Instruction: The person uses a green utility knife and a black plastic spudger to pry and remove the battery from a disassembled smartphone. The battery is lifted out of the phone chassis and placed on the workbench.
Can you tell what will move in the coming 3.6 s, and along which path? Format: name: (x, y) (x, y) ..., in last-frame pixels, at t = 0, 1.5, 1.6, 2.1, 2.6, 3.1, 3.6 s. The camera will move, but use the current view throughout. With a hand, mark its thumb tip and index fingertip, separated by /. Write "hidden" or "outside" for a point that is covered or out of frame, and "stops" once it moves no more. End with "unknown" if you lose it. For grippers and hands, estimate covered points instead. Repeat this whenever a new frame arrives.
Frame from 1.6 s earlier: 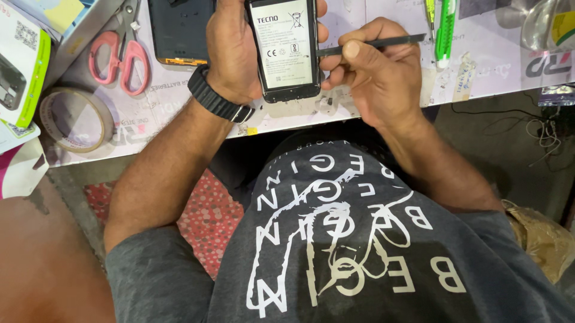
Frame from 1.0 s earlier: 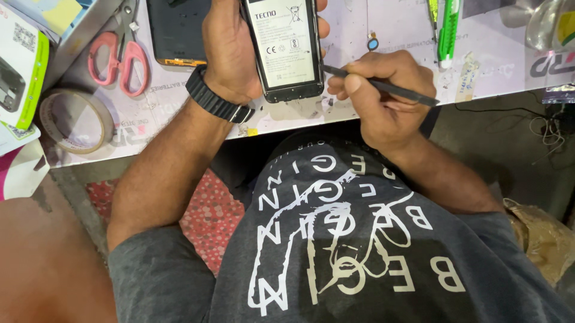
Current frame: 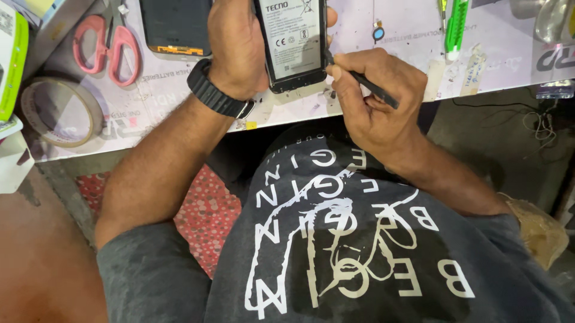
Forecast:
opened smartphone chassis: (292, 34) (293, 39) (292, 36) (279, 27) (285, 26) (280, 25) (288, 31)
Tecno phone battery: (293, 36) (294, 41) (293, 38) (279, 28) (285, 27) (281, 25) (288, 31)
black plastic spudger: (363, 82) (318, 110) (316, 109) (292, 90) (314, 107) (299, 107) (306, 95)
right hand: (337, 67)/(340, 64) (294, 94)/(289, 88) (297, 94)/(287, 88) (300, 95)/(286, 93) (291, 89)/(281, 86) (293, 91)/(283, 90) (274, 86)/(271, 83)

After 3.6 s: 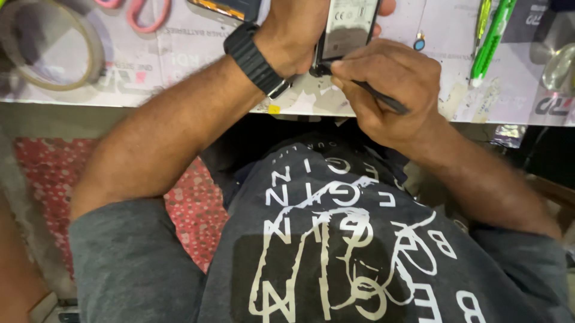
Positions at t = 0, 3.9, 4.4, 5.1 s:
opened smartphone chassis: (349, 25) hidden (356, 13) (356, 13)
Tecno phone battery: (349, 25) hidden (359, 11) (361, 11)
black plastic spudger: (370, 91) (354, 68) (357, 69) (364, 69)
right hand: (335, 74)/(341, 69) (359, 77)/(348, 77) (359, 81)/(354, 78) (363, 79)/(365, 65)

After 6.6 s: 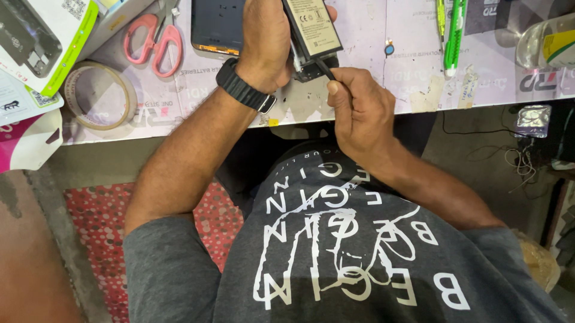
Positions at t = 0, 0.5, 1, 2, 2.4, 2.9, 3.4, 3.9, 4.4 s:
opened smartphone chassis: (307, 34) (308, 37) (310, 34) (316, 0) outside outside (316, 1) (311, 21) (307, 27)
Tecno phone battery: (314, 26) (317, 26) (314, 29) (326, 30) (334, 40) (337, 45) (392, 41) (438, 31) (453, 34)
black plastic spudger: (327, 72) (331, 72) (360, 94) (379, 34) (386, 42) (391, 43) hidden hidden hidden
left hand: outside outside outside outside (284, 11)/outside (286, 18)/outside outside outside outside
right hand: (331, 82)/(333, 75) (339, 80)/(341, 75) (363, 100)/(362, 90) (345, 50)/(349, 53) (355, 52)/(355, 55) (359, 43)/(348, 42) (383, 45)/(365, 48) (432, 40)/(395, 44) (417, 55)/(397, 54)

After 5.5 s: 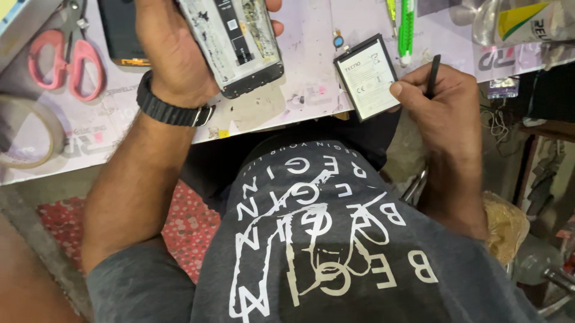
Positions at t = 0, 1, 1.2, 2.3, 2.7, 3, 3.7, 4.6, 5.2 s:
opened smartphone chassis: (232, 38) (240, 23) (245, 13) (258, 50) (257, 51) (258, 51) (251, 28) (250, 21) (246, 15)
Tecno phone battery: (368, 78) (353, 47) (310, 59) stops
black plastic spudger: (432, 79) (403, 65) (378, 64) (321, 10) (327, 4) (348, 23) (308, 178) (310, 187) (394, 3)
left hand: outside outside outside outside/(284, 20) outside/(280, 22) outside/(283, 18) outside outside outside
right hand: (397, 85)/(399, 84) (368, 69)/(376, 61) (337, 60)/(342, 42) (300, 6)/(297, 2) (295, 3)/outside (306, 8)/(308, 7) (280, 131)/(269, 131) (277, 132)/(269, 133) (345, 30)/outside

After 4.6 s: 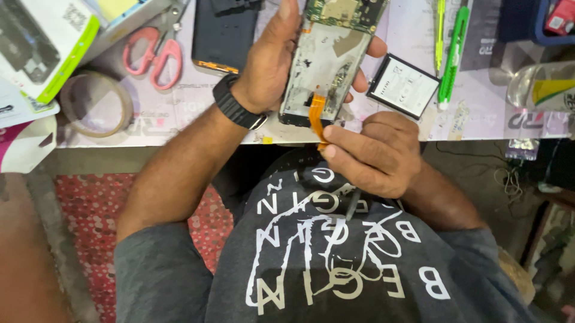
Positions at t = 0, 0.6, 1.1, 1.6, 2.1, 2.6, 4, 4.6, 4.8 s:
opened smartphone chassis: (331, 52) (328, 46) (325, 38) (327, 42) (328, 42) (328, 43) (313, 66) (312, 59) (312, 58)
Tecno phone battery: (403, 86) (403, 86) (403, 86) (403, 86) (403, 86) (403, 86) (411, 95) (440, 116) (440, 115)
black plastic spudger: (354, 201) (459, 61) (372, 69) (355, 59) (351, 58) (346, 64) hidden (444, 174) (438, 176)
left hand: (279, 2)/(361, 22) outside/(361, 15) (288, 3)/(352, 18) (303, 17)/(357, 23) (299, 8)/(350, 15) (300, 9)/(354, 23) (273, 3)/(335, 47) outside/(336, 35) outside/(337, 34)
right hand: (330, 148)/(329, 147) (411, 74)/(432, 48) (336, 72)/(342, 52) (318, 64)/(322, 42) (316, 63)/(325, 48) (314, 66)/(319, 54) (399, 109)/(423, 69) (432, 133)/(428, 140) (432, 130)/(425, 141)

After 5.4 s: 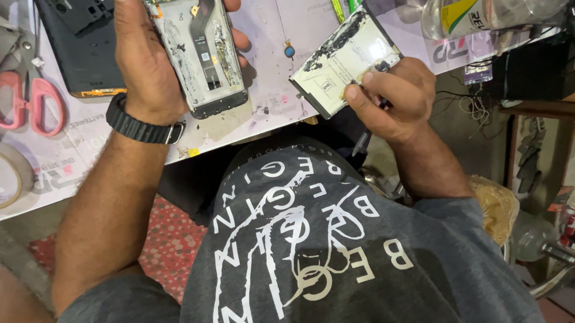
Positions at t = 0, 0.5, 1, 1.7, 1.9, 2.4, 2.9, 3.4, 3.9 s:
opened smartphone chassis: (196, 49) (204, 60) (216, 67) (209, 66) (211, 65) (217, 64) (223, 69) (240, 70) (232, 78)
Tecno phone battery: (346, 63) (322, 83) (307, 80) (258, 106) (258, 106) hidden hidden hidden hidden
black plastic spudger: (368, 133) (352, 140) (341, 117) (318, 71) (299, 103) (296, 123) (271, 109) (255, 115) (269, 123)
left hand: outside/(213, 9) outside/(219, 24) (154, 4)/(233, 30) (129, 7)/(232, 12) outside/(229, 10) (147, 7)/(235, 15) (176, 17)/(235, 27) (224, 47)/(234, 42) (228, 56)/(251, 49)
right hand: (353, 83)/(345, 91) (338, 93)/(333, 96) (334, 98)/(336, 96) (268, 65)/(259, 40) (252, 97)/(243, 72) (251, 112)/(240, 83) (251, 87)/(221, 85) (251, 89)/(232, 83) (253, 91)/(231, 89)

